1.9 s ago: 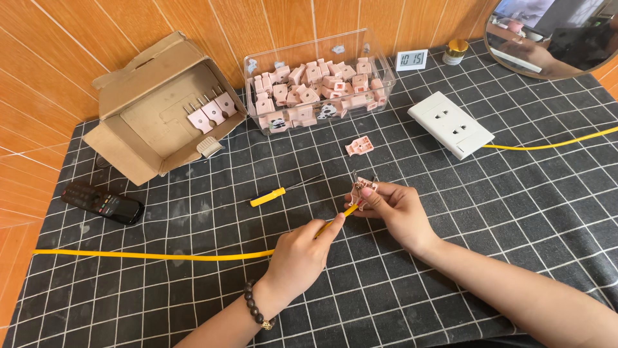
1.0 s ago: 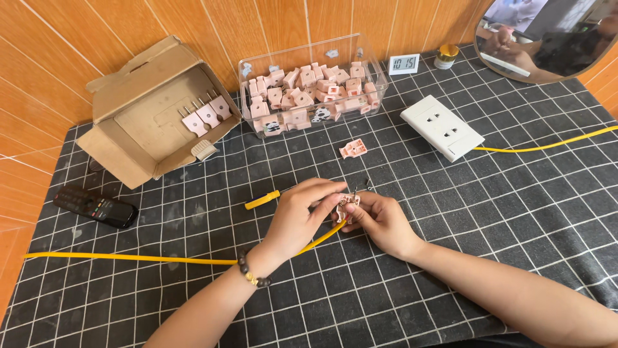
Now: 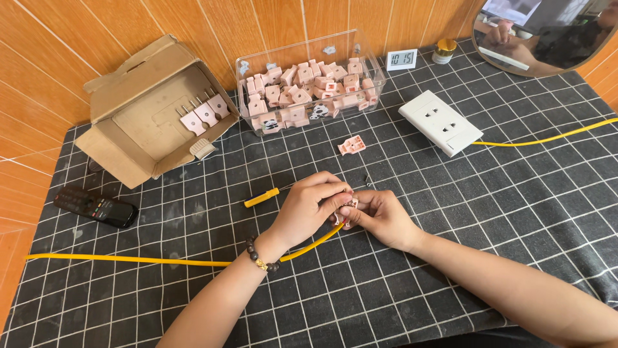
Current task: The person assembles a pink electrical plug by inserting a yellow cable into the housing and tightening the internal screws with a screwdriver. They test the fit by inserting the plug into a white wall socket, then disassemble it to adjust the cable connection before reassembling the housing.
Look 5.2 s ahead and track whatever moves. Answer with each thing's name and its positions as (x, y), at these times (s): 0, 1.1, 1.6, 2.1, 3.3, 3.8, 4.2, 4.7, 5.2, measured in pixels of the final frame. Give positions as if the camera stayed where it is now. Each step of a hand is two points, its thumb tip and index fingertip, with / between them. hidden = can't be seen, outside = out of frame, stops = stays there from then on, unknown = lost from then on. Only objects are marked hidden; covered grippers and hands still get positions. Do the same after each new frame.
pink plug body with metal prongs: (344, 210) (364, 185) (359, 186) (351, 195) (353, 196) (353, 199) (352, 198) (349, 196) (353, 192)
pink plug cover half: (351, 145) (351, 145) (351, 145) (345, 144) (342, 189) (346, 194) (345, 193) (343, 193) (349, 189)
yellow cable: (188, 262) (194, 253) (198, 248) (196, 257) (189, 251) (190, 252) (191, 250) (190, 250) (193, 246)
left hand: (349, 196)/(354, 191) (358, 205)/(362, 192) (337, 151)/(340, 151) (343, 150)/(339, 151) (341, 207)/(345, 182) (344, 209)/(350, 191) (343, 210)/(348, 192) (340, 208)/(346, 194) (344, 209)/(351, 193)
right hand: (337, 210)/(336, 215) (363, 179)/(349, 176) (360, 177)/(349, 184) (348, 189)/(340, 195) (344, 191)/(338, 186) (345, 196)/(338, 186) (342, 198)/(336, 185) (347, 201)/(334, 182) (341, 201)/(337, 181)

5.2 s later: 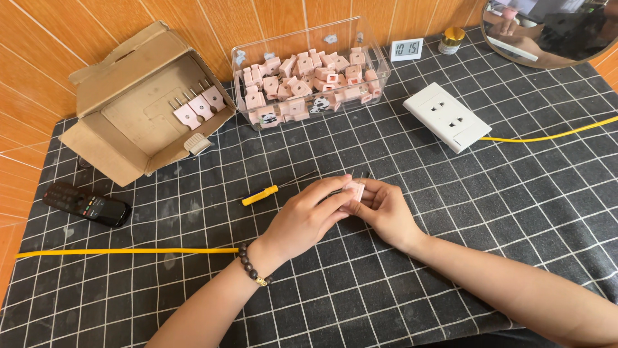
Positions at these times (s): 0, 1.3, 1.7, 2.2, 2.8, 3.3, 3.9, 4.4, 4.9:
pink plug body with metal prongs: (356, 193) (337, 277) (337, 261) (350, 195) (346, 199) (343, 203) (342, 204) (343, 202) (315, 184)
pink plug cover half: (352, 190) (337, 273) (337, 257) (350, 194) (346, 199) (343, 202) (342, 204) (342, 202) (312, 185)
yellow cable: (188, 250) (178, 267) (173, 271) (183, 257) (183, 257) (184, 259) (182, 260) (182, 261) (182, 255)
left hand: (347, 211)/(355, 195) (349, 196)/(354, 187) (322, 207)/(328, 206) (329, 201)/(327, 197) (344, 210)/(342, 202) (348, 213)/(326, 186) (345, 216)/(339, 188) (340, 206)/(342, 186) (310, 188)/(301, 162)
right hand: (343, 202)/(340, 181) (344, 276)/(324, 264) (334, 268)/(321, 253) (339, 207)/(337, 186) (338, 218)/(339, 180) (338, 219)/(337, 181) (342, 220)/(347, 166) (338, 220)/(347, 160) (348, 198)/(337, 174)

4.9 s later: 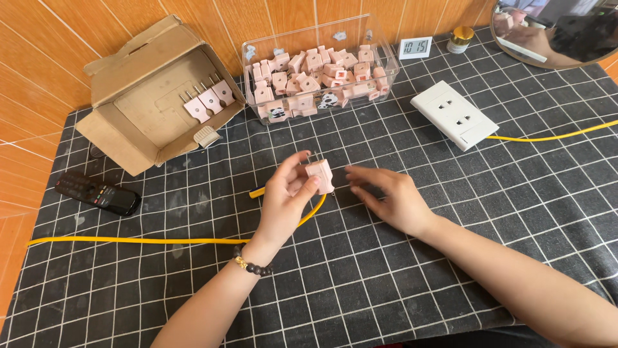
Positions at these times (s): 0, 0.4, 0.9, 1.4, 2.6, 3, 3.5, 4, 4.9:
pink plug body with metal prongs: (322, 176) (327, 183) (346, 199) (349, 198) (349, 201) (351, 205) (346, 197) (349, 195) (371, 157)
pink plug cover half: (319, 177) (324, 184) (343, 200) (346, 199) (345, 202) (348, 206) (343, 198) (349, 196) (371, 158)
yellow cable: (191, 241) (190, 244) (188, 248) (193, 247) (192, 247) (192, 248) (193, 249) (193, 248) (205, 225)
yellow-handled screwdriver: (258, 192) (258, 192) (258, 192) (258, 192) (258, 192) (258, 192) (258, 192) (258, 192) (286, 158)
left hand: (317, 179)/(308, 154) (324, 186)/(309, 156) (345, 204)/(343, 181) (346, 203)/(344, 182) (346, 203)/(345, 181) (348, 207)/(348, 184) (343, 200)/(342, 179) (350, 205)/(343, 184) (272, 164)/(284, 160)
right hand: (354, 190)/(343, 166) (345, 199)/(343, 194) (350, 191)/(348, 194) (358, 191)/(343, 195) (353, 199)/(344, 200) (353, 201)/(345, 202) (355, 198)/(344, 199) (344, 213)/(343, 195) (366, 166)/(367, 162)

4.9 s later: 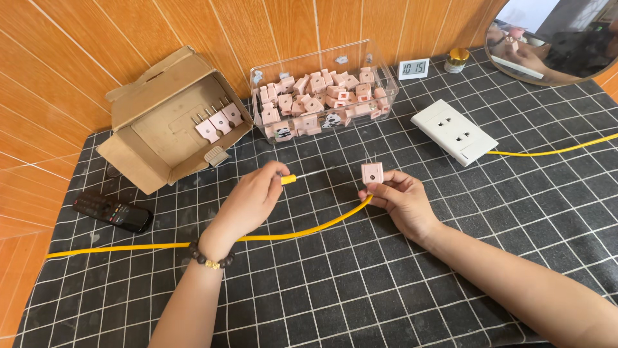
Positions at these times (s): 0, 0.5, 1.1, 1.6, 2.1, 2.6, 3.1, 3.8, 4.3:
pink plug body with metal prongs: (372, 174) (370, 176) (372, 179) (370, 179) (365, 182) (362, 186) stops
pink plug cover half: (372, 175) (370, 177) (372, 180) (370, 180) (363, 183) (360, 187) stops
yellow-handled screwdriver: (289, 179) (319, 195) (329, 208) (335, 211) (337, 215) (331, 212) (324, 215) (337, 213) (331, 210)
small dark screw: (373, 177) (370, 179) (371, 182) (370, 184) (364, 187) (360, 191) stops
left hand: (277, 183)/(288, 178) (316, 204)/(319, 188) (325, 209)/(331, 206) (330, 214)/(335, 211) (346, 222)/(324, 224) (344, 222)/(340, 211) (325, 217)/(334, 205) (337, 214)/(347, 215) (334, 215)/(325, 193)
right hand: (367, 183)/(368, 179) (366, 184)/(365, 181) (365, 189)/(368, 185) (364, 191)/(366, 185) (363, 196)/(368, 189) (361, 199)/(367, 193) (359, 202)/(365, 195) stops

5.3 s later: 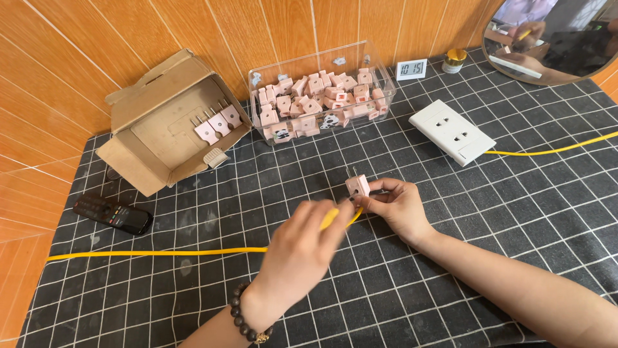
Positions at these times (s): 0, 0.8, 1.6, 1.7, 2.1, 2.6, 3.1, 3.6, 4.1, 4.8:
pink plug body with metal prongs: (358, 188) (356, 187) (357, 186) (357, 186) (371, 172) (369, 178) (367, 187) (371, 186) (374, 216) (353, 221)
pink plug cover half: (355, 189) (354, 188) (355, 187) (355, 187) (368, 173) (366, 179) (364, 188) (369, 186) (374, 216) (353, 222)
yellow cable: (210, 252) (210, 251) (208, 252) (208, 252) (209, 236) (210, 241) (213, 249) (211, 247) (212, 247) (201, 259)
yellow-handled screwdriver: (330, 217) (327, 212) (327, 209) (325, 213) (323, 202) (316, 205) (331, 204) (280, 189) stops
left hand: (339, 223)/(347, 203) (338, 220)/(323, 197) (334, 218)/(322, 194) (325, 222)/(338, 208) (317, 197)/(323, 188) (323, 212)/(328, 194) (313, 211)/(330, 202) (311, 196)/(313, 188) (363, 242)/(362, 209) (340, 230)/(341, 212)
right hand: (358, 200)/(360, 192) (357, 199)/(357, 191) (356, 196)/(355, 191) (357, 197)/(355, 189) (365, 187)/(374, 172) (364, 192)/(374, 177) (365, 200)/(370, 187) (367, 188)/(365, 171) (370, 197)/(369, 217) (422, 157)/(473, 105)

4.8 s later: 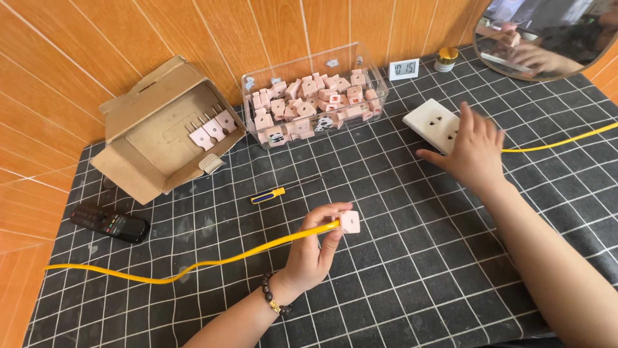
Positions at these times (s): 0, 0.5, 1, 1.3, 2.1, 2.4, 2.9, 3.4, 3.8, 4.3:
pink plug body with metal prongs: (350, 221) (334, 209) (336, 209) (336, 215) stops
pink plug cover half: (350, 222) (334, 210) (337, 211) (337, 218) stops
yellow cable: (198, 265) (188, 257) (194, 253) stops
white socket box: (439, 128) (354, 218) (361, 219) (352, 217) stops
left hand: (336, 231)/(338, 213) (330, 218)/(329, 195) (343, 222)/(343, 200) (343, 239)/(328, 187) (342, 238)/(329, 187) (342, 240)/(336, 192) (342, 240)/(333, 189) (341, 237)/(325, 186) stops
right hand: (417, 155)/(466, 102) (362, 246)/(350, 188) (372, 246)/(350, 184) (366, 247)/(355, 170) (364, 245)/(346, 183) (363, 244)/(344, 195) (362, 245)/(344, 190) (362, 244)/(346, 179) (361, 244)/(346, 192) (362, 244)/(346, 184)

